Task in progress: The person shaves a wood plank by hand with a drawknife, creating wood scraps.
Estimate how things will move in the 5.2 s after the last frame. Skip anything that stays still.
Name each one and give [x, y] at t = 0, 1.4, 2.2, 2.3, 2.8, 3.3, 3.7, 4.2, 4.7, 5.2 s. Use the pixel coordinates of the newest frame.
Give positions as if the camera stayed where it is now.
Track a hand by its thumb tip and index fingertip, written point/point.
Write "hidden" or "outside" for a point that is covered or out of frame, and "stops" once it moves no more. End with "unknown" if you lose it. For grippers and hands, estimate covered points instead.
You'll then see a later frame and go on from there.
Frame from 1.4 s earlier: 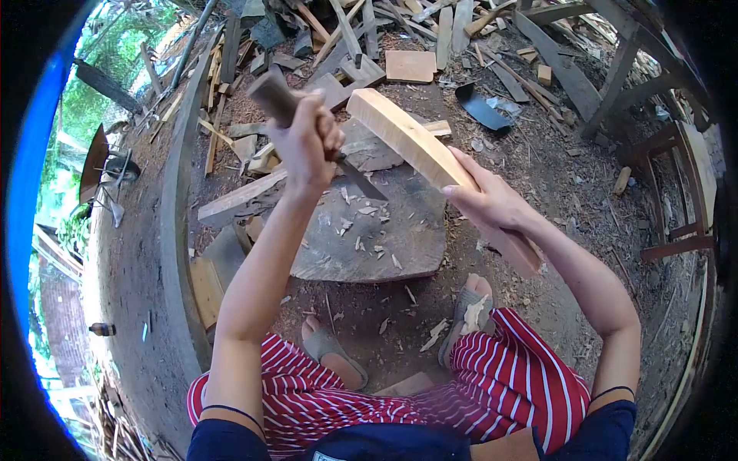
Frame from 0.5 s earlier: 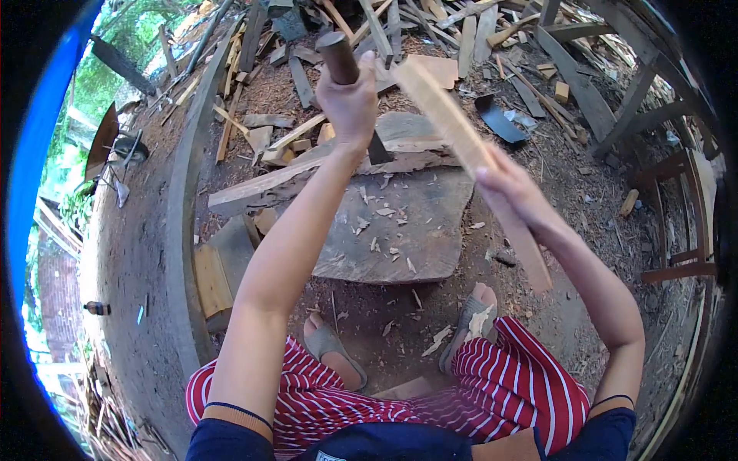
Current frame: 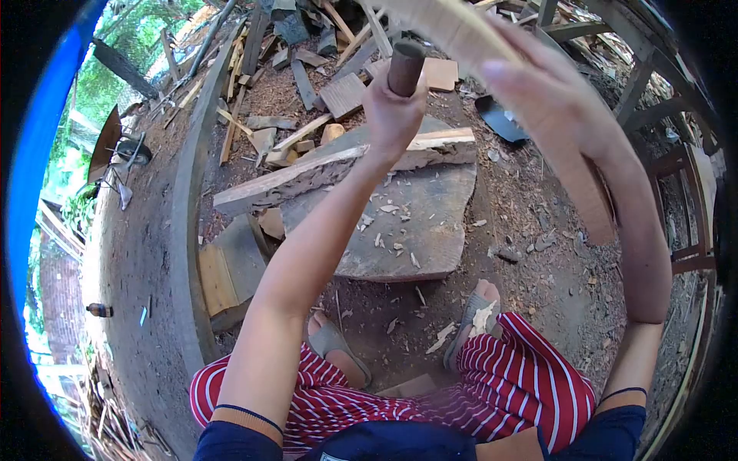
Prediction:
wood-handled chisel: [404, 76] [289, 91] [344, 88] [352, 83] [347, 82] [333, 89] [269, 130] [297, 78] [324, 71] [348, 77]
pale wooden block used as a mallet: [525, 98] [476, 170] [410, 79] [442, 63] [443, 52] [425, 76] [460, 162] [458, 163] [469, 134] [445, 62]
left hand: [420, 79]/[409, 72] [317, 71]/[309, 83] [366, 79]/[355, 74] [369, 82]/[360, 76] [370, 81]/[362, 77] [359, 83]/[351, 88] [290, 100]/[284, 115] [327, 63]/[317, 74] [348, 64]/[338, 75] [370, 72]/[360, 77]
right hand: [492, 71]/[477, 25] [479, 194]/[486, 153] [398, 96]/[393, 32] [399, 83]/[394, 34] [410, 70]/[406, 9] [421, 103]/[407, 39] [470, 185]/[479, 136] [466, 192]/[474, 144] [473, 153]/[476, 108] [454, 87]/[436, 16]

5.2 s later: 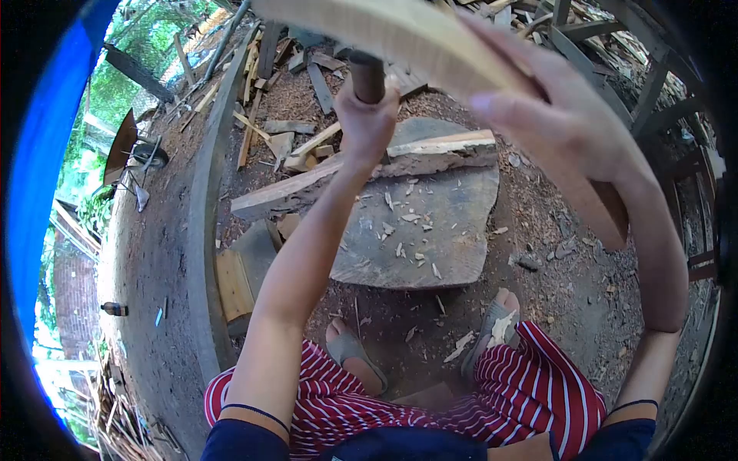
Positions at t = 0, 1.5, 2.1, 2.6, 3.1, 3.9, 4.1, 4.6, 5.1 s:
wood-handled chisel: [368, 83] [322, 69] [324, 77] [348, 92] [335, 114] [332, 86] [336, 86] [356, 97] [325, 85]
pale wooden block used as a mallet: [473, 71] [490, 184] [489, 181] [437, 84] [445, 114] [489, 165] [487, 164] [448, 105] [468, 111]
left hand: [391, 78]/[380, 84] [354, 58]/[347, 75] [349, 69]/[343, 82] [374, 81]/[363, 88] [361, 103]/[357, 108] [355, 70]/[348, 84] [357, 70]/[351, 85] [380, 84]/[370, 85] [351, 72]/[345, 87]
right hand: [484, 100]/[460, 21] [502, 219]/[504, 163] [501, 218]/[505, 163] [436, 98]/[430, 20] [461, 167]/[453, 74] [500, 199]/[503, 146] [499, 195]/[503, 143] [455, 121]/[459, 33] [481, 145]/[476, 75]

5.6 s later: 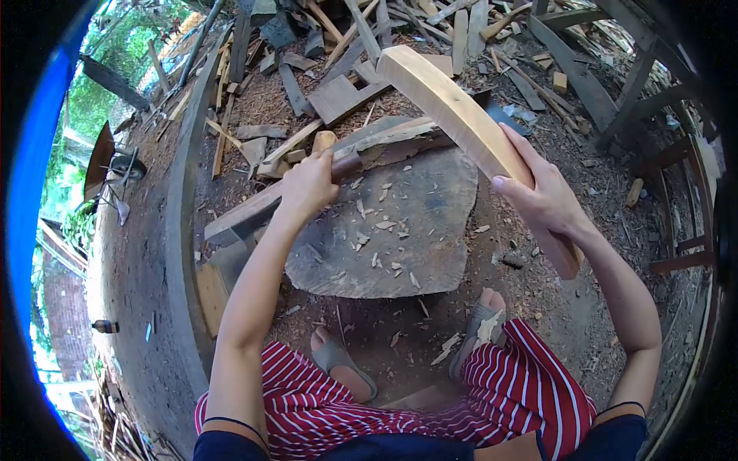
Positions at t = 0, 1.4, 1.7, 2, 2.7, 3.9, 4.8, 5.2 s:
wood-handled chisel: [337, 169] [324, 181] [339, 194] [332, 206] [353, 149] [377, 85] [407, 121] [393, 86]
pale wooden block used as a mallet: [490, 148] [501, 166] [505, 174] [521, 182] [507, 224] [507, 218] [579, 159] [571, 165]
long plank with rough bark edge: [351, 157] [353, 180] [366, 182] [373, 207] [356, 216] stops
left hand: [332, 179]/[327, 162] [341, 202]/[331, 178] [344, 213]/[340, 178] [336, 232]/[345, 195] [369, 166]/[371, 131] [430, 71]/[409, 88] [438, 125]/[425, 131] [443, 78]/[424, 88]
right hand: [499, 182]/[506, 124] [516, 209]/[524, 148] [516, 218]/[524, 154] [530, 229]/[536, 158] [509, 263]/[522, 203] [509, 258]/[523, 201] [596, 220]/[553, 29] [576, 205]/[570, 93]

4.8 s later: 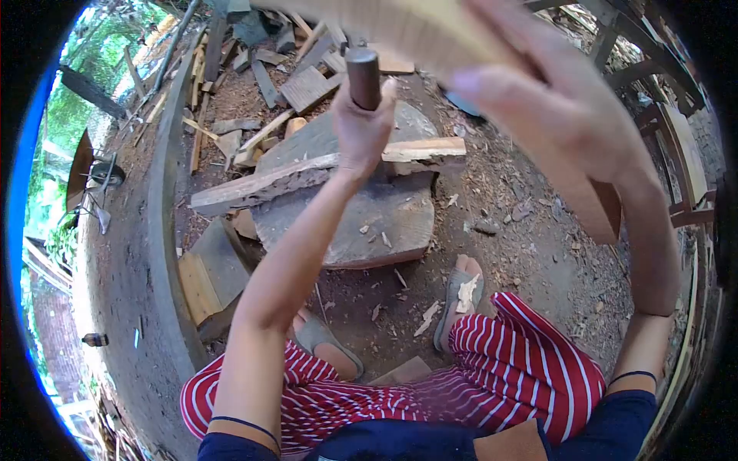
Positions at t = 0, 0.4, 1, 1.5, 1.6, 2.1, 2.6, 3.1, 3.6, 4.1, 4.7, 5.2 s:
wood-handled chisel: [366, 88] [350, 53] [369, 55] [339, 62] [350, 62] [365, 67] [382, 64] [387, 70] [391, 67] [397, 71] [296, 116] [307, 88]
pale wooden block used as a mallet: [479, 55] [501, 90] [515, 98] [497, 99] [494, 92] [510, 45] [538, 46] [485, 65] [555, 63] [499, 80] [469, 168] [464, 169]
left hand: [393, 89]/[382, 95] [391, 43]/[376, 53] [408, 47]/[393, 59] [374, 49]/[369, 71] [384, 48]/[374, 70] [396, 63]/[379, 67] [408, 71]/[391, 57] [412, 66]/[394, 51] [418, 75]/[402, 64] [427, 67]/[413, 57] [323, 96]/[318, 110] [342, 69]/[330, 79]
right hand: [479, 66]/outside [505, 113]/[497, 40] [519, 124]/[515, 55] [505, 128]/[499, 60] [507, 118]/[495, 57] [501, 78]/[486, 12] [521, 65]/outside [509, 111]/[487, 16] [552, 91]/outside [534, 140]/[511, 38] [480, 195]/[483, 143] [476, 202]/[482, 149]

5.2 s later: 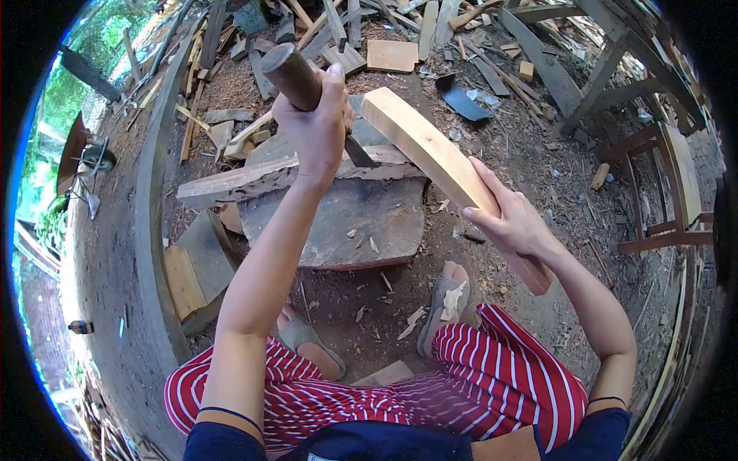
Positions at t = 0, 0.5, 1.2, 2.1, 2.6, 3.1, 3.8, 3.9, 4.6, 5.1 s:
wood-handled chisel: [301, 88] [377, 87] [285, 75] [385, 88] [305, 78] [342, 85] [363, 97] [364, 86] [379, 102] [354, 101]
pale wooden block used as a mallet: [459, 179] [506, 111] [494, 112] [499, 91] [499, 99] [498, 88] [464, 97] [516, 91] [473, 108] [475, 111]
left hand: [339, 69]/[326, 79] [401, 89]/[386, 81] [326, 57]/[322, 78] [405, 90]/[391, 86] [349, 62]/[339, 80] [371, 68]/[357, 85] [397, 80]/[381, 92] [396, 82]/[381, 93] [412, 93]/[397, 95] [384, 88]/[376, 96]
right hand: [468, 214]/[479, 159] [511, 140]/[519, 58] [510, 157]/[508, 61] [499, 128]/[486, 23] [505, 135]/[503, 49] [500, 121]/[499, 34] [482, 143]/[474, 48] [526, 150]/[509, 7] [474, 151]/[475, 62] [478, 146]/[472, 65]

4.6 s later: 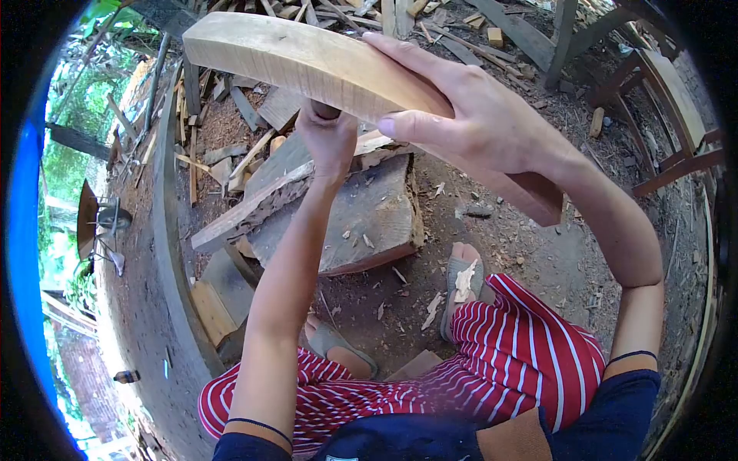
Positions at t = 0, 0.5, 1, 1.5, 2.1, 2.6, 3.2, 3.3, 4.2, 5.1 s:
wood-handled chisel: [326, 111] [305, 117] [251, 134] [249, 148] [240, 146] [238, 152] [233, 156] [234, 154] [245, 151] [217, 170]
pale wooden block used as a mallet: [386, 90] [384, 93] [418, 140] [416, 148] [416, 149] [415, 149] [414, 149] [414, 149] [268, 116] [347, 117]
left hand: [353, 93]/[341, 100] [327, 97]/[323, 106] [271, 106]/[266, 120] [265, 114]/[265, 135] [257, 112]/[256, 132] [258, 122]/[255, 136] [250, 124]/[250, 140] [250, 124]/[250, 140] [264, 135]/[254, 136] [233, 139]/[235, 154]
right hand: [392, 129]/[382, 47] [387, 123]/[377, 51] [426, 163]/[424, 109] [426, 174]/[425, 122] [426, 178]/[428, 128] [427, 178]/[428, 129] [427, 180]/[425, 130] [428, 177]/[425, 126] [280, 160]/[272, 68] [355, 149]/[359, 83]

